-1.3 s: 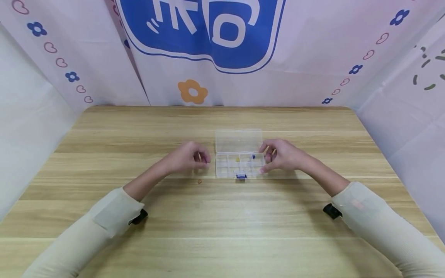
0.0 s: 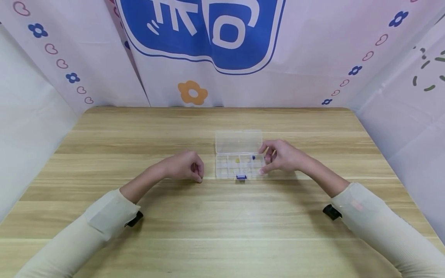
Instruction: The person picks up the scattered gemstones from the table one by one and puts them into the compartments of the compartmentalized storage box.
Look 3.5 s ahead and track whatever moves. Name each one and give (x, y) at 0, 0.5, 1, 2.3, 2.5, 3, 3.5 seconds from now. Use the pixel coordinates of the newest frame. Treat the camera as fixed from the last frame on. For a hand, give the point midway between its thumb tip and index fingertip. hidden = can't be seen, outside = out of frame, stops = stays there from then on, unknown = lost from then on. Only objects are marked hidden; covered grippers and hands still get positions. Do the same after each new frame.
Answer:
small orange gemstone: hidden (202, 180) (205, 173) (214, 166) (217, 166) (221, 165) (227, 172)
left hand: (195, 181) (195, 179) (199, 173) (208, 167) (210, 167) (214, 166) (215, 165)

